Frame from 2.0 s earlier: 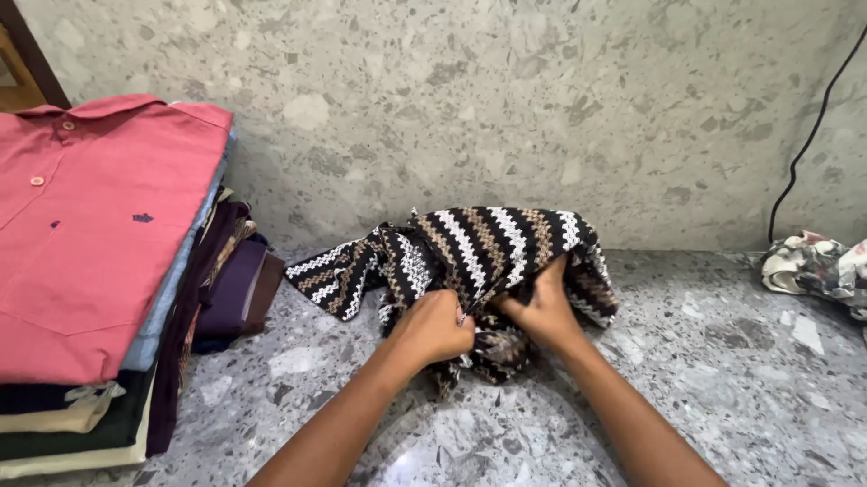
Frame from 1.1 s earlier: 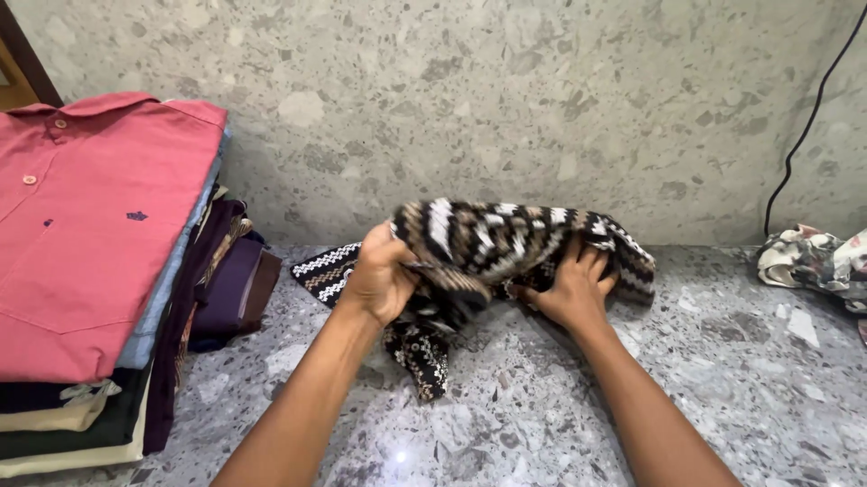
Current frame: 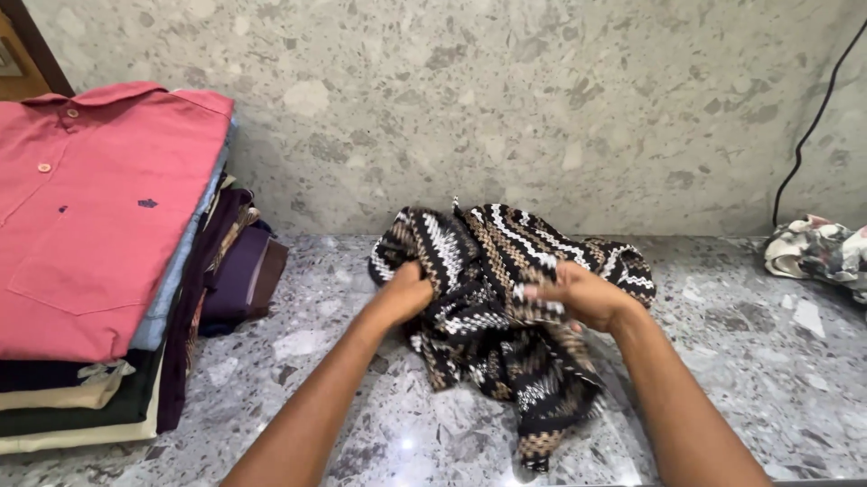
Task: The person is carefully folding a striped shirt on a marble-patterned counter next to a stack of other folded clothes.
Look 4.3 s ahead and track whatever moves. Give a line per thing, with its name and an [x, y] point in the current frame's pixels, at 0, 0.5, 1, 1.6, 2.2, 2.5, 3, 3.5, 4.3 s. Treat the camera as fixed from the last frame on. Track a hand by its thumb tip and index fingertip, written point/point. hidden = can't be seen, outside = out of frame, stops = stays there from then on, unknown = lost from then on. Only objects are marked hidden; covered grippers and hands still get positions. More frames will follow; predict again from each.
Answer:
black, white and brown striped shirt: [499, 304] [481, 324] [492, 355] [475, 333] [477, 325] [466, 334] [465, 324] [451, 311] [470, 372]
left hand: [436, 279]/[424, 282] [373, 290]/[395, 282] [422, 292]/[429, 282] [383, 259]/[365, 241] [418, 272]/[411, 265] [412, 284]/[421, 284] [376, 260]/[355, 254] [512, 382]/[500, 356] [532, 321]/[493, 334]
right hand: [525, 291]/[548, 285] [595, 276]/[585, 281] [582, 289]/[579, 273] [585, 282]/[611, 256] [574, 250]/[577, 216] [562, 281]/[548, 276] [610, 266]/[615, 260] [614, 297]/[606, 293] [605, 389]/[553, 389]

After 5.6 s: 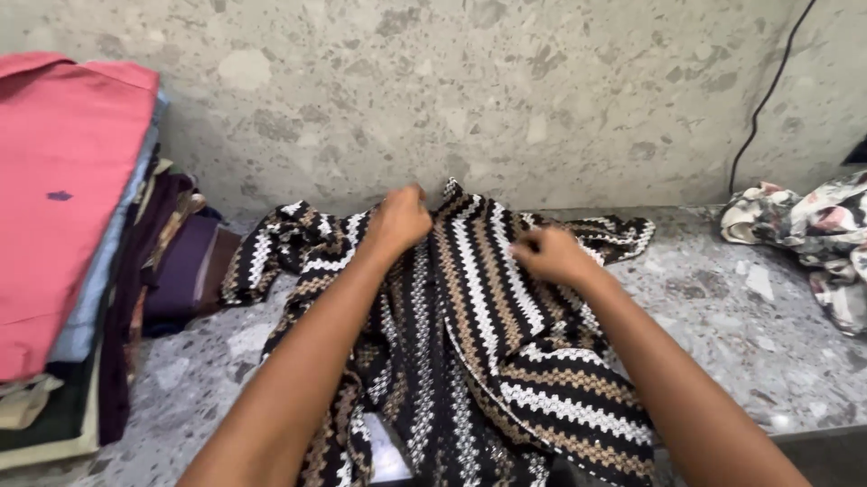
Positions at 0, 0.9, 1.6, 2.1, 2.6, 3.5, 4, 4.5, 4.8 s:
black, white and brown striped shirt: [444, 338] [446, 317] [435, 321] [439, 316] [440, 322] [452, 313] [446, 319] [450, 327] [451, 331]
left hand: [418, 205]/[423, 200] [353, 304]/[359, 308] [255, 443]/[289, 425] [299, 277]/[290, 307] [291, 229]/[231, 190] [454, 258]/[443, 252] [540, 380]/[491, 392] [533, 373]/[538, 383] [591, 436]/[614, 418]
right hand: [512, 251]/[518, 242] [369, 235]/[368, 247] [414, 224]/[427, 223] [410, 231]/[413, 211] [425, 251]/[420, 237] [527, 241]/[521, 222] [525, 239]/[520, 219] stops

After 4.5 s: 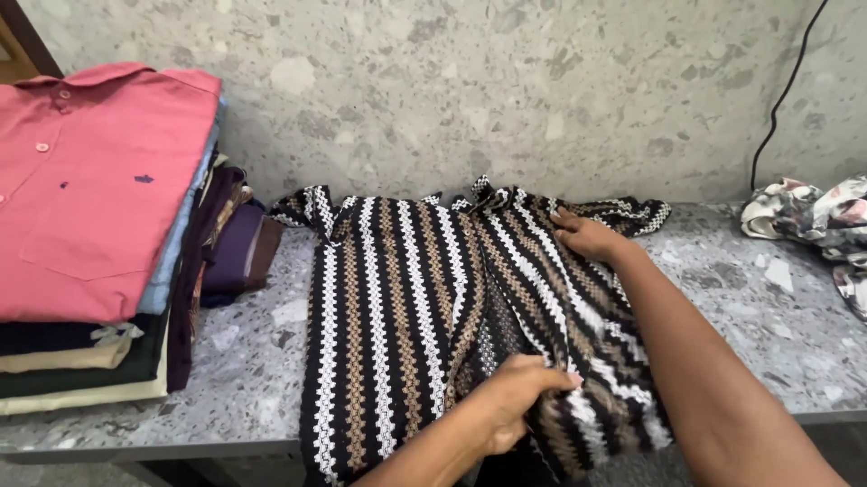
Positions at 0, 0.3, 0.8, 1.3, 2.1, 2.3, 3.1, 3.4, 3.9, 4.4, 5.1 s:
black, white and brown striped shirt: [481, 318] [482, 321] [480, 323] [471, 314] [478, 321] [483, 331] [456, 324] [450, 323] [453, 330] [454, 332] [464, 337]
left hand: [565, 361]/[568, 372] [622, 420]/[646, 405] [580, 479]/[567, 473] [473, 318]/[487, 335] [487, 300]/[505, 298] [502, 343]/[498, 339] [333, 372]/[309, 364] [294, 331]/[313, 344] [304, 344]/[328, 355] [280, 409]/[286, 412] [299, 393]/[336, 407]
right hand: [556, 235]/[551, 216] [557, 236]/[550, 216] [557, 242]/[553, 229] [562, 228]/[567, 230] [750, 441]/[731, 380] [665, 394]/[681, 344] [434, 300]/[477, 298] [442, 309]/[486, 287] [446, 268]/[446, 280] [478, 375]/[480, 335] [468, 291]/[458, 249]

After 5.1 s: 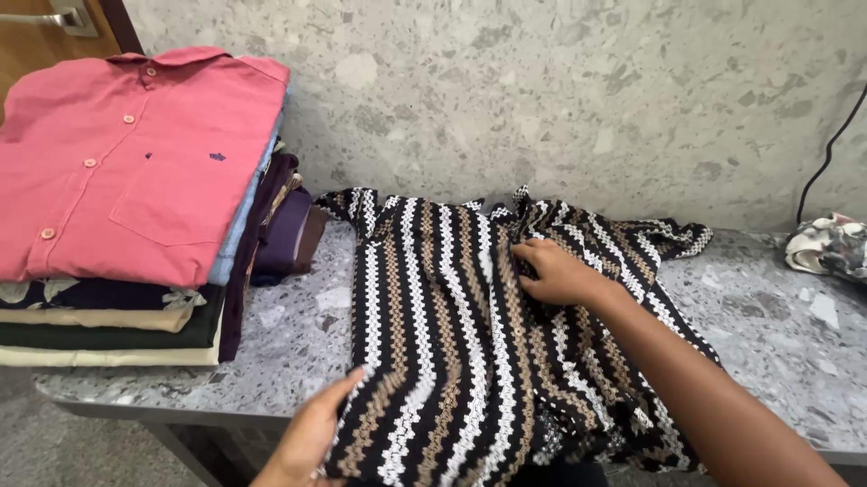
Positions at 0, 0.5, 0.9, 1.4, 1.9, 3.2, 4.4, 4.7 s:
black, white and brown striped shirt: [515, 331] [517, 328] [535, 329] [526, 296] [522, 292] stops
left hand: [357, 366]/[387, 385] [380, 335]/[332, 387] [484, 189]/[471, 192] [504, 220]/[481, 218] [484, 209]/[477, 204] [460, 175]/[468, 181] [484, 235]/[494, 192] [502, 224]/[504, 220]
right hand: [519, 287]/[511, 246] [585, 247]/[596, 225] [604, 274]/[630, 274] [538, 228]/[563, 241] [579, 197]/[573, 216] [598, 200]/[590, 202] [537, 236]/[539, 235] [531, 233]/[541, 245]

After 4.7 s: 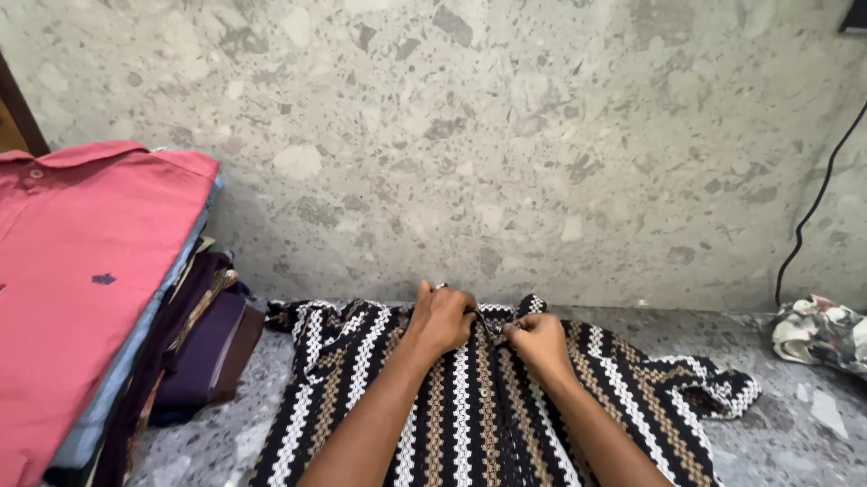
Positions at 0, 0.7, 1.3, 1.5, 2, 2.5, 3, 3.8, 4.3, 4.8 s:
black, white and brown striped shirt: [494, 413] [492, 419] [492, 425] [494, 423] [490, 426] [495, 429] [489, 431] stops
left hand: [471, 320]/[473, 314] [484, 328]/[491, 321] [486, 318]/[484, 281] [486, 341]/[472, 336] [484, 349]/[472, 343] [483, 352]/[480, 345] [486, 348]/[485, 341] [484, 345]/[481, 341] [486, 339]/[486, 336] [484, 336]/[483, 342]
right hand: [506, 327]/[519, 341] [494, 332]/[511, 356] [492, 339]/[521, 351] [508, 325]/[507, 342] [499, 356]/[509, 362] [505, 349]/[507, 344] [495, 346]/[498, 342] [500, 342]/[496, 339] [495, 345]/[494, 340] [488, 346]/[487, 345]

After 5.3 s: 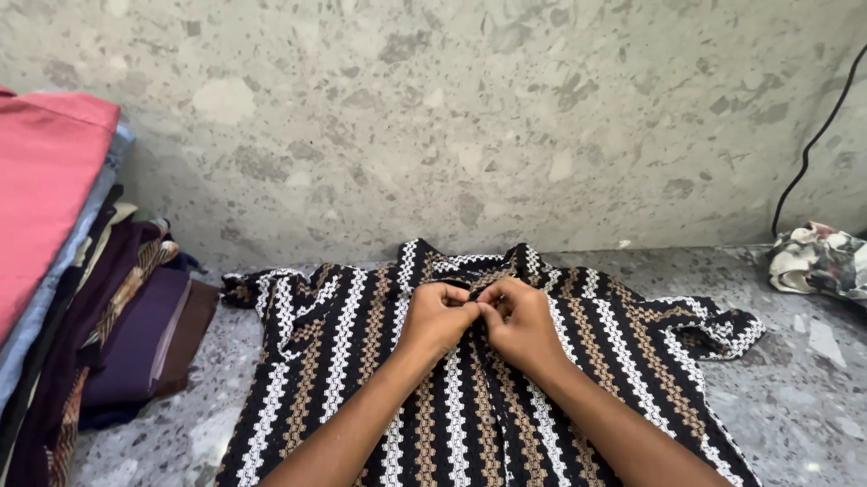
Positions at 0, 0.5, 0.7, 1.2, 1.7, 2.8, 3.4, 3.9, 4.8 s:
black, white and brown striped shirt: [481, 390] [472, 378] [473, 380] [482, 372] [487, 372] [478, 374] stops
left hand: [478, 304]/[472, 303] [465, 285]/[458, 275] [456, 275]/[455, 263] [464, 298]/[459, 294] [454, 304]/[452, 292] [464, 301]/[457, 296] [459, 299]/[456, 286] [461, 280]/[461, 283] [459, 277]/[456, 270]
right hand: [481, 304]/[481, 304] [473, 281]/[474, 287] [467, 271]/[471, 273] [493, 293]/[492, 272] [468, 303]/[485, 299] [473, 295]/[474, 285] [477, 295]/[467, 297] [465, 292]/[464, 292] [482, 271]/[482, 275]

